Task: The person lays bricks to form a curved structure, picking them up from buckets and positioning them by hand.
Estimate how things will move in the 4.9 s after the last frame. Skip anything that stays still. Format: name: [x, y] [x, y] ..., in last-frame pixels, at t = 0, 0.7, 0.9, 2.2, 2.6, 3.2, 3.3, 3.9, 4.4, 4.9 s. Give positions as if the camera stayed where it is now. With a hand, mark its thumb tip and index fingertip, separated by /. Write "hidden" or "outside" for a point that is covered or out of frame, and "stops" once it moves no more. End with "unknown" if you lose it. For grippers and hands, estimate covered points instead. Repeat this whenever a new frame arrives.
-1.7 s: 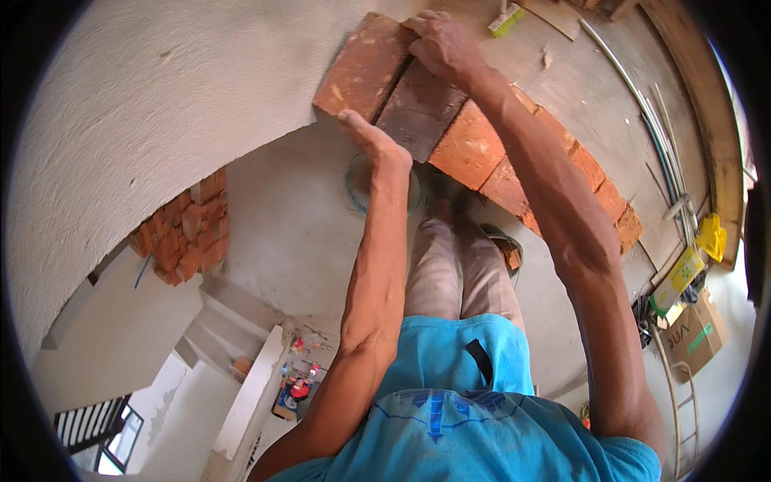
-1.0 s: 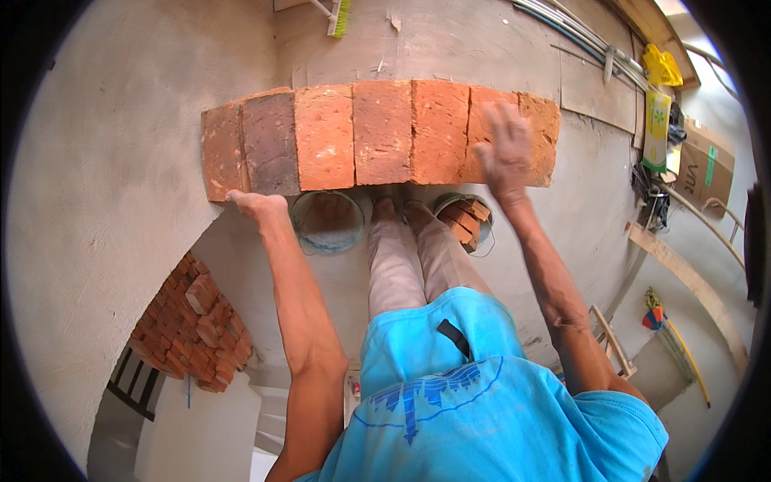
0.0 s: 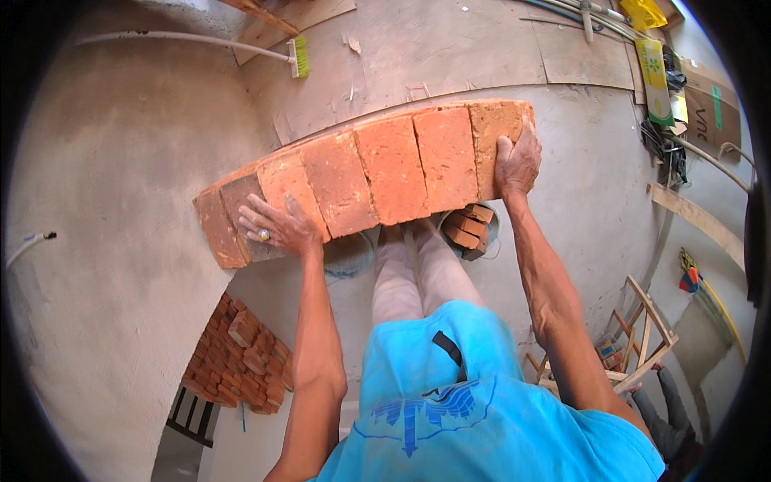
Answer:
left hand: [290, 193]/[249, 196] [289, 199]/[248, 204] [290, 200]/[249, 204] [296, 200]/[253, 202] [291, 183]/[248, 190] [283, 171]/[243, 179] [281, 172]/[240, 178] [274, 178]/[237, 184] [273, 179]/[234, 186] [269, 183]/[231, 189]
right hand: [504, 138]/[526, 119] [500, 149]/[522, 126] [502, 152]/[522, 129] [510, 146]/[529, 129] [511, 124]/[525, 117] [516, 123]/[529, 111] [537, 168]/[543, 133] [459, 240]/[461, 226] [461, 234]/[461, 229] [459, 247]/[459, 239]

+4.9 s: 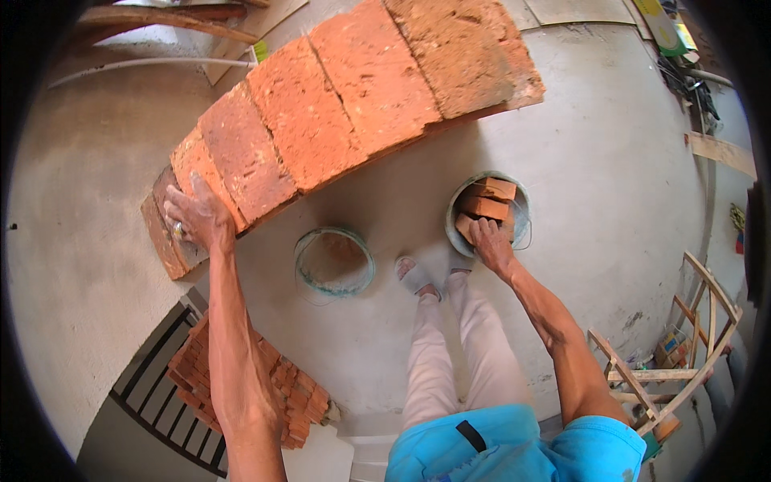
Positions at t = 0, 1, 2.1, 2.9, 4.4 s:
brown speckled brick: [472, 229] [551, 283] [160, 206] [142, 225] [148, 214]
left hand: [194, 174]/[167, 190] [216, 167]/[181, 185] [228, 170]/[201, 172] [252, 173]/[239, 162] [208, 178]/[206, 169]
right hand: [480, 239]/[477, 229] [602, 314]/[596, 278] [159, 162]/[171, 159] [176, 214]/[141, 197] [490, 247]/[497, 228]

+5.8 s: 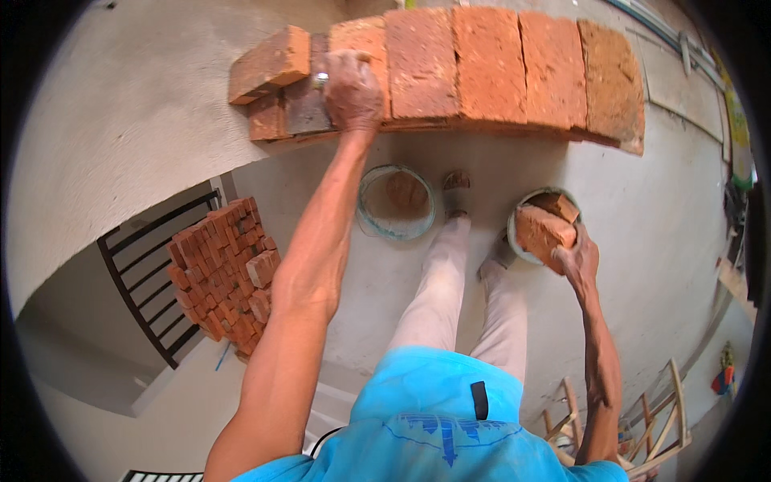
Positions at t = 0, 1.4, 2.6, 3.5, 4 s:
bright orange brick: [545, 236] [284, 114] stops
long tan-orange brick: [559, 206] [559, 206] [559, 206] [561, 209] [543, 213]
left hand: [364, 66]/[366, 55] [294, 136]/[318, 137] [435, 224]/[434, 219] [493, 271]/[494, 272] [496, 268]/[498, 269]
right hand: [558, 252]/[568, 234] [313, 71]/[316, 30] [537, 259]/[545, 250] [557, 222]/[574, 205] [547, 222]/[548, 213]

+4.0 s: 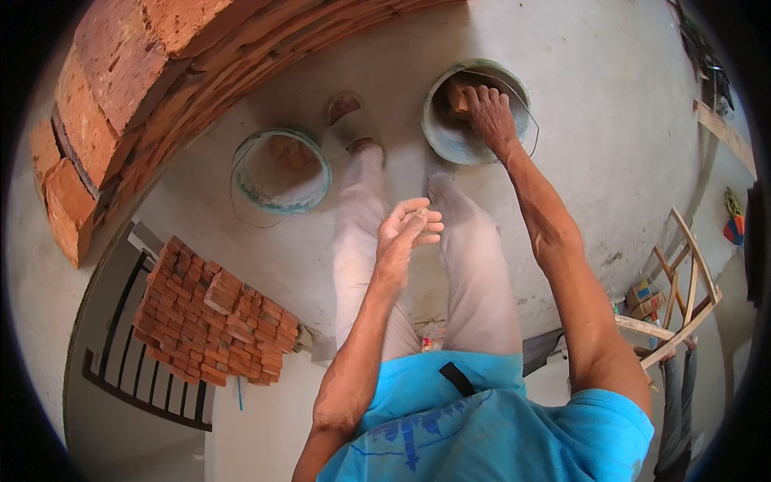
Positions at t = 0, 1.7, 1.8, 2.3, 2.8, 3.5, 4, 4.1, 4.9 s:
long tan-orange brick: [467, 96] [124, 45] [118, 43] [82, 73] [79, 71] [70, 81] stops
large broken purple-gray brick: [489, 118] [489, 118] [489, 118] [489, 118] [489, 118] [489, 118] [491, 113] [490, 114] [482, 138]
left hand: [423, 209]/[429, 203] [66, 168]/[51, 179] [68, 158]/[49, 172] [68, 160]/[49, 174] [68, 158]/[50, 171] [62, 165]/[51, 171] [50, 180]/[48, 174] [44, 187]/[48, 173] [47, 190]/[48, 176]
right hand: [477, 105]/[474, 94] outside outside unknown

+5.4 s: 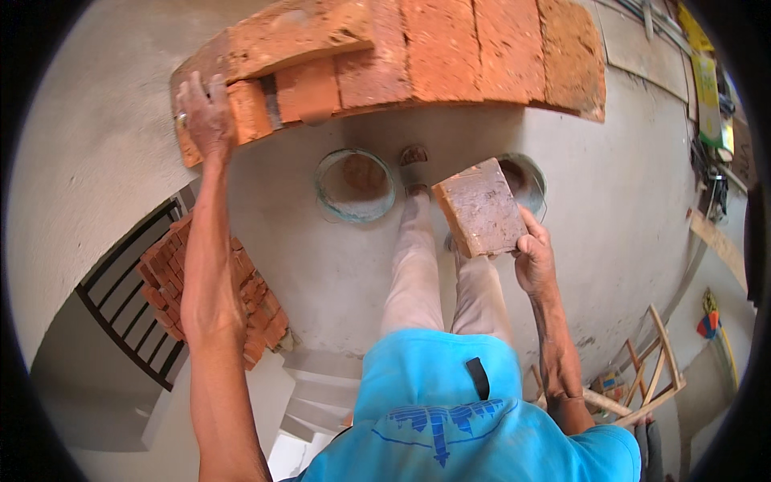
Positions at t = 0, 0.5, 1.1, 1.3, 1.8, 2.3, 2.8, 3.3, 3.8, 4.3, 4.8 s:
large broken purple-gray brick: [479, 208] [322, 117] [302, 104] [304, 102] [296, 102] [304, 102] [299, 96] [313, 96] [309, 96] [296, 97] [294, 94]
left hand: [219, 79]/[195, 75] [229, 77]/[198, 75] [232, 77]/[199, 73] [234, 76]/[199, 73] [232, 77]/[198, 74] stops
right hand: [519, 237]/[498, 203] [379, 104]/[348, 77] [342, 88]/[331, 69] [350, 89]/[346, 67] [344, 144]/[315, 93] [348, 136]/[306, 112] [332, 125]/[303, 114] [358, 119]/[379, 91] [344, 113]/[370, 75] [344, 107]/[363, 58] [381, 179]/[382, 137]

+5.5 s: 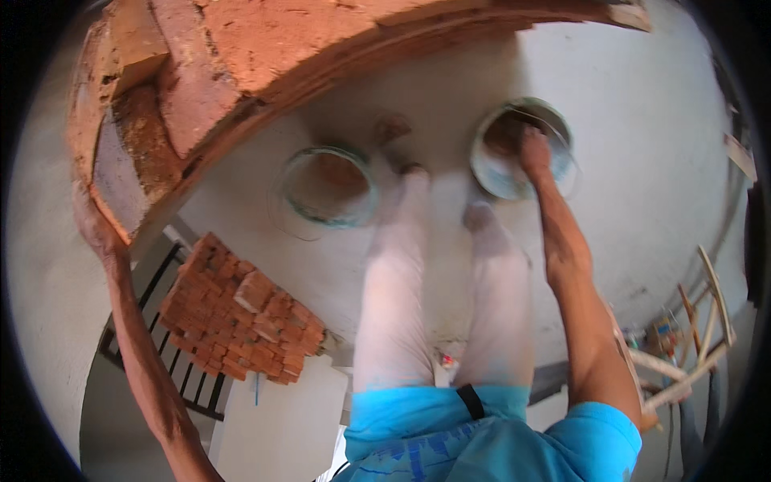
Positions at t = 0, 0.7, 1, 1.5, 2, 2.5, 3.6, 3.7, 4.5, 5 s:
small purple-gray brick fragment: hidden hidden [516, 153] [428, 186] [242, 116] [189, 102] [158, 122] stops
left hand: [82, 188]/[91, 171] [86, 179]/[92, 167] [90, 181]/[88, 172] [106, 161]/[94, 164] [116, 151]/[97, 159] [118, 149]/[97, 159] [118, 158]/[96, 160] [125, 176]/[88, 159] [200, 184]/[120, 111] [160, 98]/[106, 88]
right hand: [523, 141]/[525, 128] [525, 146]/[528, 132] [516, 163]/[521, 145] [454, 215]/[443, 179] [257, 124]/[292, 45] [208, 95]/[249, 48] [240, 93]/[249, 18] [260, 110]/[234, 20] [254, 130]/[146, 72] [146, 102]/[111, 15]

